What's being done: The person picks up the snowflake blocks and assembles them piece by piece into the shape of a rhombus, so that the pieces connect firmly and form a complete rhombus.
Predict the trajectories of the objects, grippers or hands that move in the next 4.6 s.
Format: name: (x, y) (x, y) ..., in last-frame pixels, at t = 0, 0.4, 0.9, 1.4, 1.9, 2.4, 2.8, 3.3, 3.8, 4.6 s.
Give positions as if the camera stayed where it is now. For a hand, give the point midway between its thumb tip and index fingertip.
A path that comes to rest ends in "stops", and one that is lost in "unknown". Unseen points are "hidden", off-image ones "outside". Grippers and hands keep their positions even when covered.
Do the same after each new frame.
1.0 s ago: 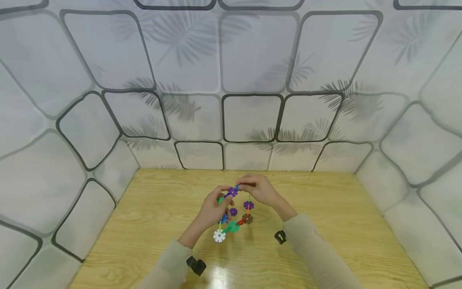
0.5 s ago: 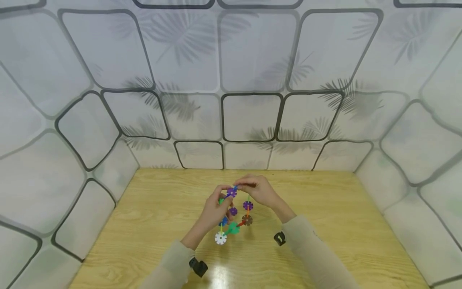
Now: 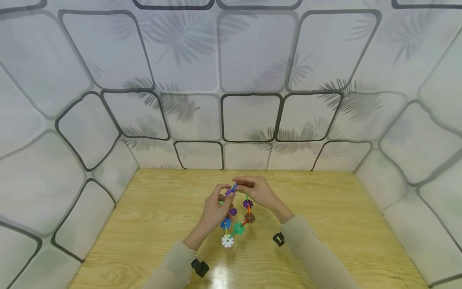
purple snowflake block: (233, 211) (233, 211) (233, 211) (233, 211) (233, 211) (235, 209) (239, 199) (243, 181) (242, 179) (240, 178)
right hand: (234, 184) (239, 179) (241, 192) (235, 205) (232, 209) (236, 208) (241, 194) (244, 177) (243, 175) (241, 174)

